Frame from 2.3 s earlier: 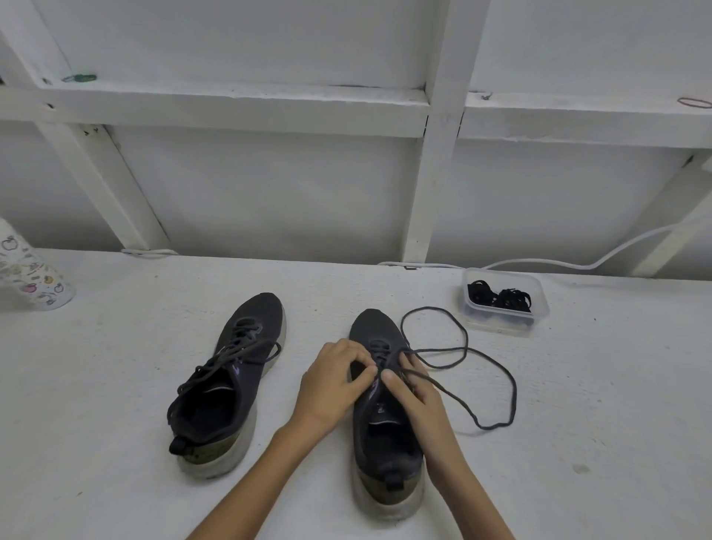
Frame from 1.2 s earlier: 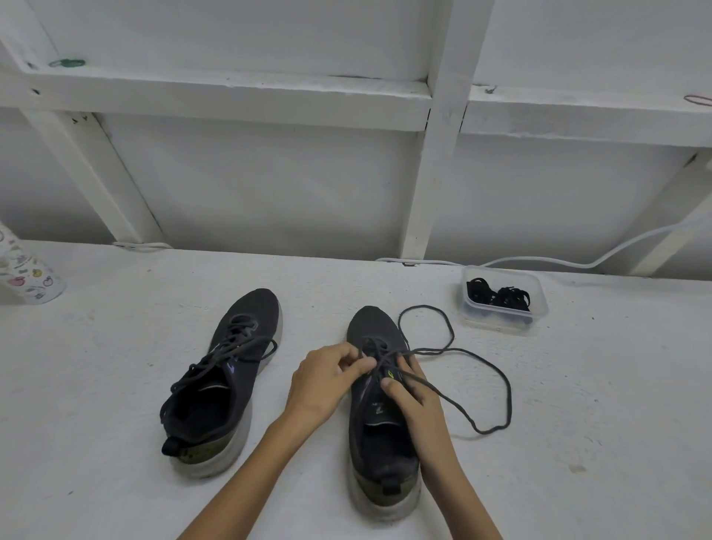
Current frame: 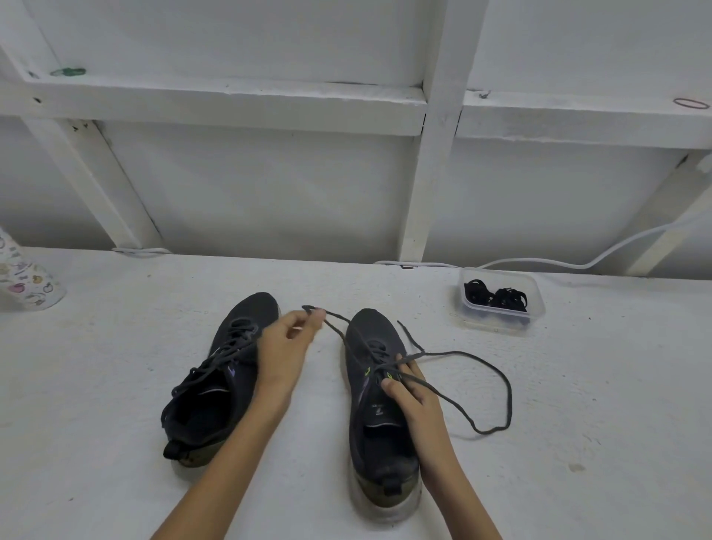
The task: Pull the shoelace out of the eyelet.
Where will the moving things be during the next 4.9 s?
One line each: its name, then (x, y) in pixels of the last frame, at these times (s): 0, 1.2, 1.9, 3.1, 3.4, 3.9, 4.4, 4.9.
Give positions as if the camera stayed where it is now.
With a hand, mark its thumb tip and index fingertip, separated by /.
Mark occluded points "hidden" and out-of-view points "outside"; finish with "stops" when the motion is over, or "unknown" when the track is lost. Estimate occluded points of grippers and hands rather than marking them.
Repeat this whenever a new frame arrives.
dark gray shoelace: (395, 360) (396, 354) (399, 346) (398, 352) (408, 337) (414, 336) (420, 334) (423, 336)
left hand: (322, 309)/(322, 324) (337, 333)/(337, 337) (388, 383)/(365, 345) (394, 388)/(368, 346) stops
right hand: (381, 380)/(371, 366) (380, 380)/(389, 354) (390, 363)/(391, 369) (391, 358)/(396, 362) (407, 340)/(404, 343) (419, 334)/(416, 335) (429, 322)/(433, 336) (424, 326)/(427, 336)

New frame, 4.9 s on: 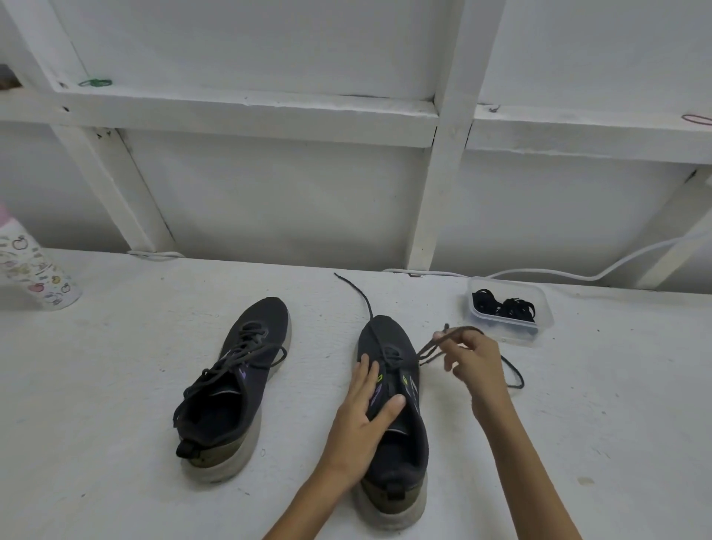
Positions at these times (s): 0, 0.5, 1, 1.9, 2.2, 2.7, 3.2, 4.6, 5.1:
dark gray shoelace: (432, 344) (416, 356) (419, 353) (425, 343) (433, 337) (440, 339) (446, 338) (441, 353) (442, 351)
left hand: (403, 395)/(377, 354) (403, 396)/(376, 354) (403, 394)/(376, 353) (402, 395)/(376, 353) (403, 394)/(376, 354) (405, 394)/(376, 355) (409, 394)/(377, 354) (381, 360)/(381, 363) (371, 347)/(375, 352)
right hand: (433, 334)/(435, 343) (405, 363)/(405, 365) (406, 366)/(410, 373) (414, 351)/(419, 365) (424, 349)/(424, 353) (421, 343)/(421, 347) (423, 343)/(422, 348) (388, 385)/(386, 354) (385, 389)/(387, 349)

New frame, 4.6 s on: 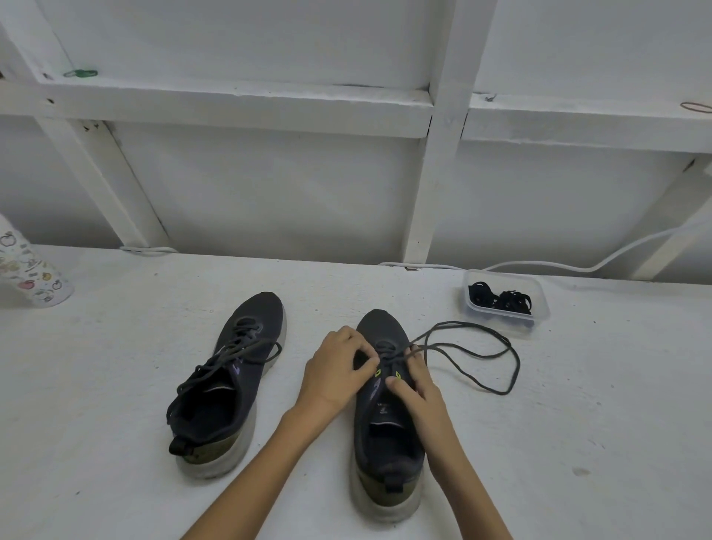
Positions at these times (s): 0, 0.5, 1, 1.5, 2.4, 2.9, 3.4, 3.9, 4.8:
dark gray shoelace: (436, 346) (438, 344) (438, 344) (439, 345) (438, 344) (438, 344) (435, 344) (425, 345) (414, 342)
left hand: (376, 354)/(376, 357) (367, 341)/(370, 346) (376, 356)/(375, 358) (372, 342)/(369, 346) (375, 354)/(368, 358) (373, 350)/(365, 356) (374, 351)/(368, 356) (357, 334)/(354, 340) (345, 321)/(347, 330)
right hand: (383, 379)/(381, 348) (380, 383)/(382, 343) (381, 381)/(386, 341) (383, 380)/(394, 341) stops

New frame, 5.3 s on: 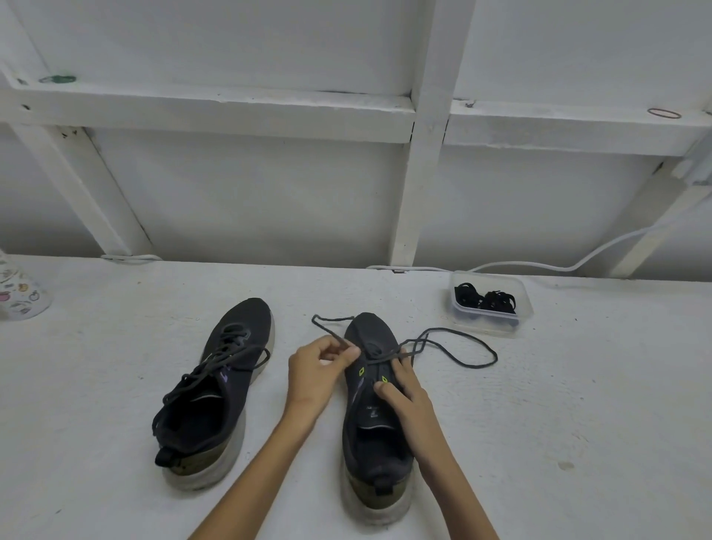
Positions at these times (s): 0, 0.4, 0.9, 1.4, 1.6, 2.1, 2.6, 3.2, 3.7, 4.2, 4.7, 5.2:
dark gray shoelace: (400, 345) (382, 355) (379, 351) (377, 350) (386, 346) (380, 337) (389, 338) (389, 337) (394, 338) (399, 336) stops
left hand: (355, 349)/(352, 351) (362, 354)/(355, 354) (351, 339)/(346, 345) (316, 315)/(320, 338) (363, 351)/(358, 346) (381, 377)/(350, 338) (379, 377)/(356, 337) (380, 377)/(353, 337) (380, 377)/(350, 339) stops
right hand: (376, 382)/(381, 345) (375, 381)/(378, 345) (373, 381)/(387, 344) (381, 375)/(384, 349) (383, 359)/(380, 355) (384, 333)/(391, 338) (390, 340)/(393, 346) (391, 345)/(393, 351) (390, 355)/(395, 358) (387, 354)/(393, 359) (383, 357)/(392, 358) (388, 346)/(397, 351)

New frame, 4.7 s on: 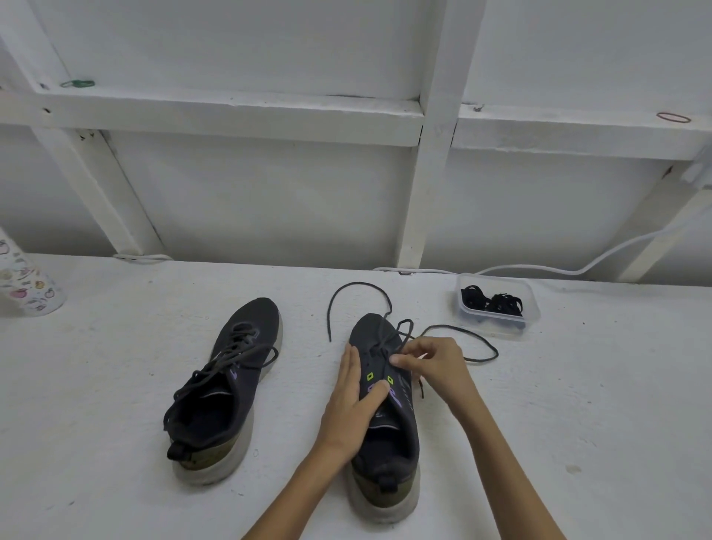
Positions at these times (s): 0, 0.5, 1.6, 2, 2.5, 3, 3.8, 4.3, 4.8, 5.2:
dark gray shoelace: (405, 337) (406, 333) (411, 332) (416, 332) (419, 332) (425, 331) (430, 324) (434, 327) (435, 325) (443, 321)
right hand: (390, 358)/(398, 358) (395, 347)/(403, 351) (409, 330)/(412, 337) (396, 345)/(406, 352) (391, 351)/(402, 359) (387, 353)/(398, 361) (405, 328)/(411, 339) (401, 340)/(405, 349) (391, 351)/(402, 362) (412, 327)/(415, 344)

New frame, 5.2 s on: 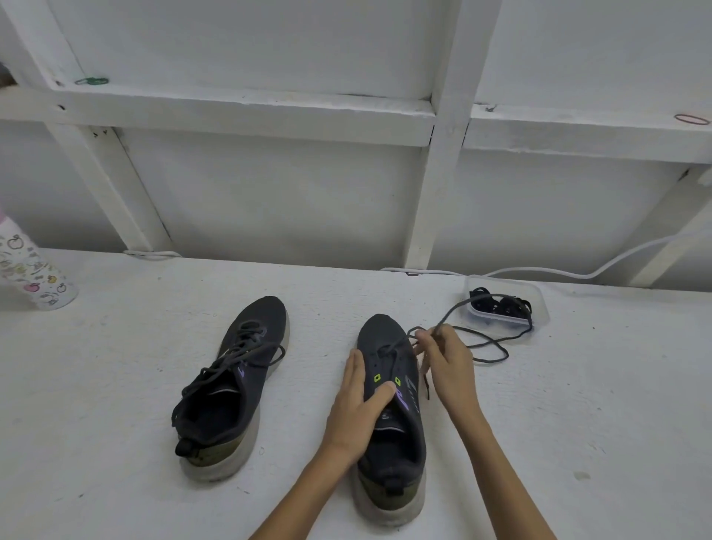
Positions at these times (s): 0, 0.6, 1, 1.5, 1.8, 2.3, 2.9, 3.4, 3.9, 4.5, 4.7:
dark gray shoelace: (452, 323) (452, 346) (453, 347) (452, 352) (450, 352) (437, 353) (423, 348) (408, 348) stops
left hand: (395, 382)/(359, 345) (374, 359)/(378, 348) (370, 344)/(369, 345) (373, 342)/(359, 333) (373, 349)/(366, 347) (363, 323)/(359, 330) (359, 309)/(353, 319) (339, 292)/(336, 304) (340, 301)/(337, 309) (344, 308)/(342, 314) (354, 314)/(349, 321)
right hand: (420, 328)/(423, 346) (374, 374)/(393, 341) (374, 390)/(396, 339) (377, 384)/(399, 342) stops

